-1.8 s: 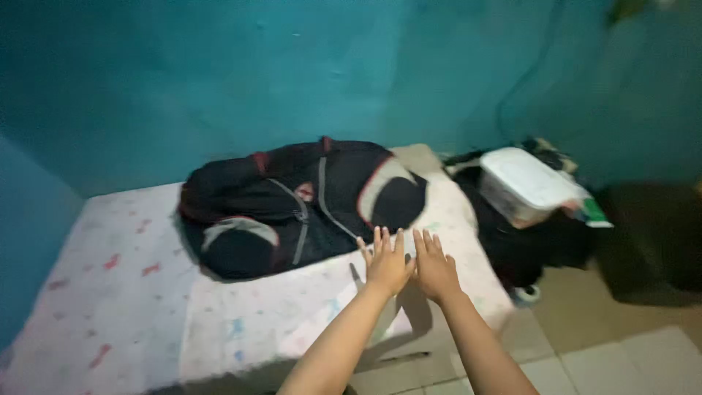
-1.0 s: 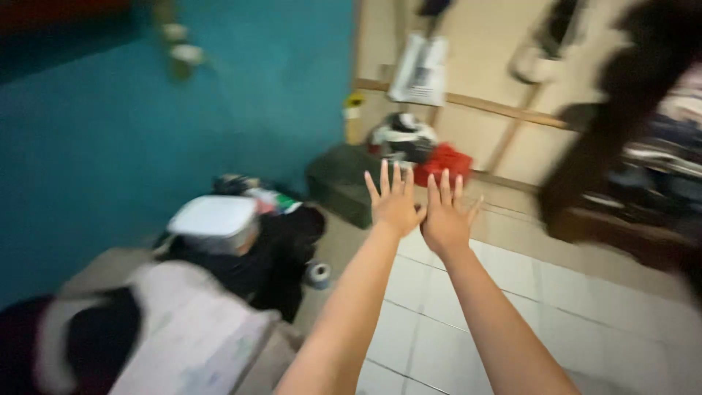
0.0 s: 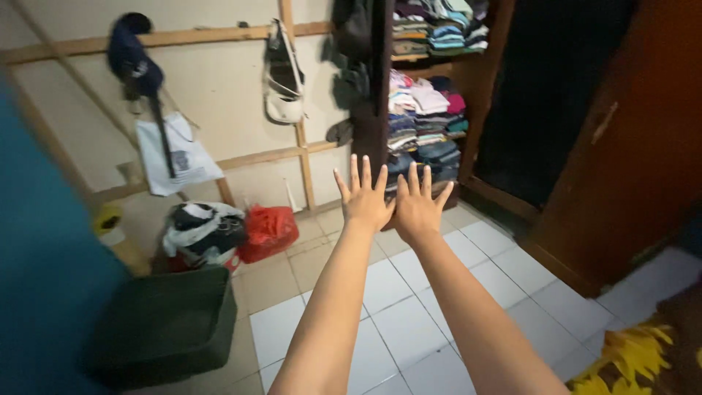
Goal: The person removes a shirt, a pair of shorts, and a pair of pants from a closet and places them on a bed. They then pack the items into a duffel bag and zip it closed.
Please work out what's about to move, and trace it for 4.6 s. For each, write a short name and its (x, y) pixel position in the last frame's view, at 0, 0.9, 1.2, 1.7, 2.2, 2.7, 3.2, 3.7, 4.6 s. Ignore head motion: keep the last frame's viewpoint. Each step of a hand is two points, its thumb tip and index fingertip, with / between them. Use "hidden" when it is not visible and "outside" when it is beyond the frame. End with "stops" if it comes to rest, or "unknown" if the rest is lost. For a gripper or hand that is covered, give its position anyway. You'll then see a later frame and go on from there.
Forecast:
stack of folded shirts with pale green polo on top: (451, 9) (451, 9) (451, 9) (451, 9) (451, 9) (451, 9) (451, 9) (451, 9) outside
left hand: (395, 199)/(383, 166) (434, 106)/(432, 86) (449, 104)/(448, 77) (470, 91)/(472, 66) (466, 66)/(465, 46) (468, 48)/(467, 31) (461, 19)/(457, 3) (455, 19)/(454, 4) (459, 9)/outside
right hand: (394, 207)/(403, 178) (433, 108)/(437, 91) (449, 105)/(453, 90) (468, 90)/(476, 79) (466, 67)/(470, 55) (468, 46)/(474, 30) (458, 25)/(465, 3) (451, 21)/outside (457, 6)/outside

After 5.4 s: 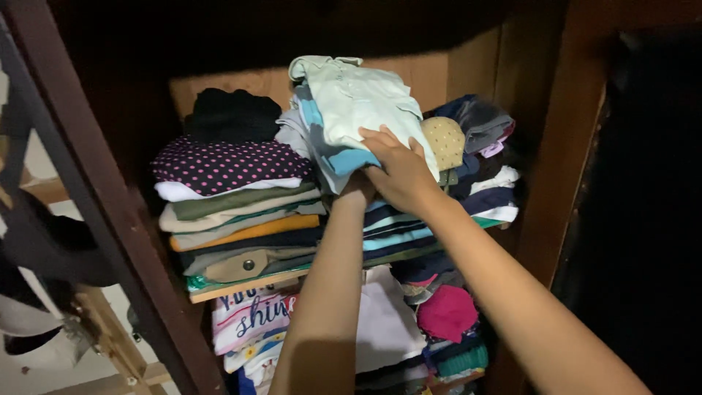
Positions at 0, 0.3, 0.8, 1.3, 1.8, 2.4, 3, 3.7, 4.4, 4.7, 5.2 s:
stack of folded shirts with pale green polo on top: (360, 112) (366, 128) (367, 149) (380, 173) (333, 223) (26, 319) hidden hidden hidden hidden hidden
left hand: (339, 162)/(353, 146) (333, 159)/(358, 138) (313, 143)/(350, 135) (328, 159)/(345, 158) (277, 230)/(294, 227) outside unknown
right hand: (371, 169)/(360, 144) (356, 196)/(350, 175) (384, 151)/(440, 118) (465, 154)/(414, 150) (385, 225)/(363, 221) (75, 303)/(65, 292) unknown

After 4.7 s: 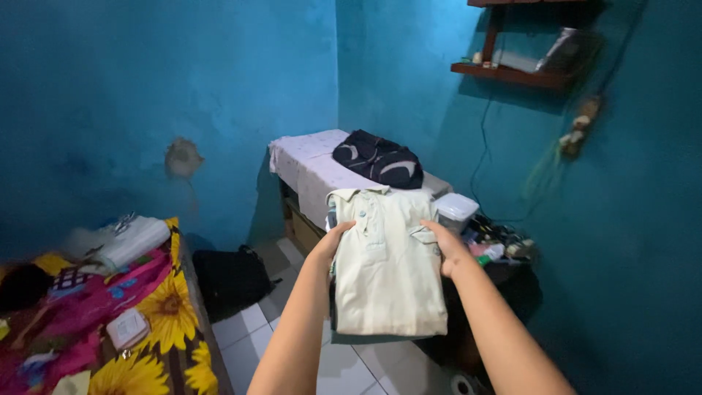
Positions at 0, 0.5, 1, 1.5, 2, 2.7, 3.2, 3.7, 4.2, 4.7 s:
stack of folded shirts with pale green polo on top: (386, 263) (354, 195) (358, 169) (364, 154) (376, 161) (383, 155) (383, 155) hidden hidden hidden
left hand: (353, 223)/(365, 229) (333, 167)/(342, 173) (344, 149)/(353, 164) (356, 136)/(357, 149) (367, 154)/(371, 155) (380, 177)/(389, 170) (391, 188)/(391, 185) (431, 247)/(462, 239) (336, 326)/(342, 342) outside
right hand: (421, 221)/(412, 231) (387, 158)/(379, 166) (385, 143)/(381, 148) (388, 137)/(386, 146) (394, 155)/(398, 161) (381, 172)/(389, 168) (388, 190)/(393, 191) (427, 240)/(455, 241) (329, 319)/(332, 343) outside

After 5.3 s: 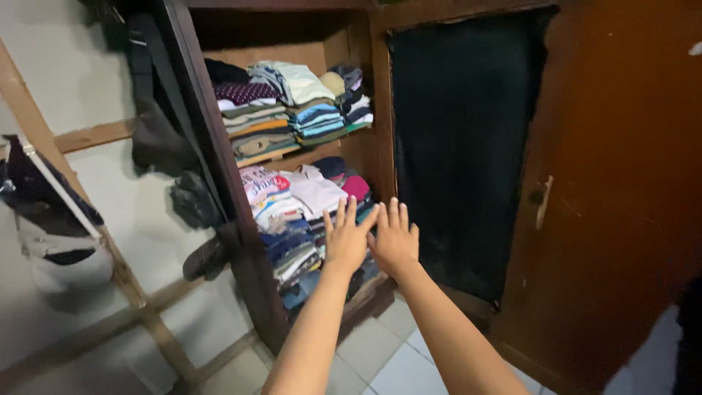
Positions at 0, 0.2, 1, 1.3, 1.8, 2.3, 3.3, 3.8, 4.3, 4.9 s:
stack of folded clothes with green-striped white shirt on top: (293, 83) (293, 83) (293, 83) (293, 83) (293, 83) (284, 78) (293, 76) (306, 104) (310, 106) (309, 114)
left hand: (363, 230)/(375, 203) (367, 217)/(379, 191) (355, 146)/(359, 124) (333, 135)/(337, 115) (298, 110)/(292, 90) (291, 111)/(286, 95) (284, 84)/(298, 80) (286, 106)/(296, 101) (291, 86)/(291, 98) (299, 104)/(295, 107)
right hand: (367, 234)/(382, 202) (368, 216)/(380, 189) (352, 147)/(359, 126) (332, 138)/(338, 116) (302, 110)/(302, 84) (300, 76)/(305, 83) (304, 83)/(309, 84) (318, 86)/(331, 85) (321, 95)/(328, 92) (320, 99)/(316, 99)

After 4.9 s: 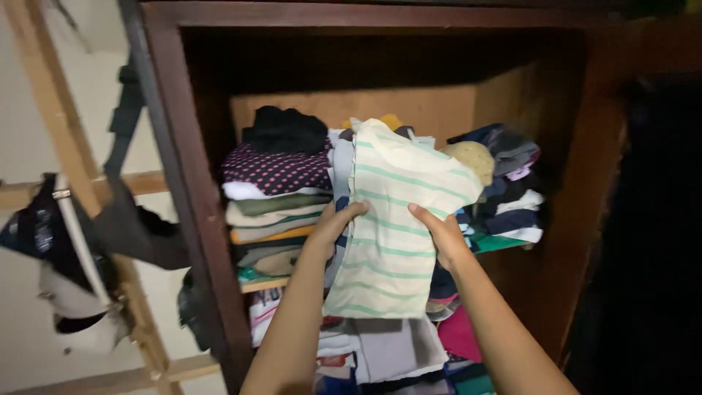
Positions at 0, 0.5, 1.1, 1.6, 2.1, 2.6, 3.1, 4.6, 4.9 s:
stack of folded clothes with green-striped white shirt on top: (392, 219) (285, 237) outside hidden hidden hidden hidden hidden hidden
left hand: (366, 208)/(365, 205) (231, 216)/(253, 213) outside unknown
right hand: (411, 208)/(412, 197) (304, 217)/(302, 201) outside unknown

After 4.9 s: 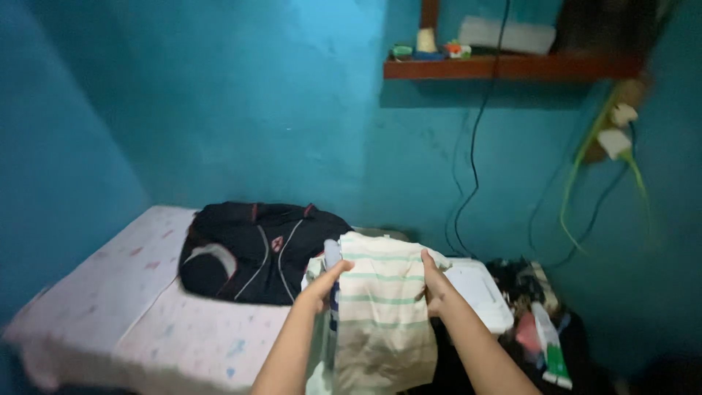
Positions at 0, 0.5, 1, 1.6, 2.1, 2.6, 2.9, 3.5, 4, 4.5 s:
stack of folded clothes with green-striped white shirt on top: (383, 311) (376, 333) (359, 317) (360, 298) (360, 298) (360, 298) (360, 298) hidden hidden hidden
left hand: (351, 263)/(355, 272) (367, 280)/(370, 291) (358, 289)/(340, 269) (376, 317)/(371, 286) (378, 322)/(368, 289) (465, 345)/(472, 314) outside unknown
right hand: (424, 249)/(398, 272) (444, 295)/(436, 303) (410, 304)/(414, 294) (369, 329)/(382, 300) (368, 336)/(384, 310) outside/(487, 376) outside unknown

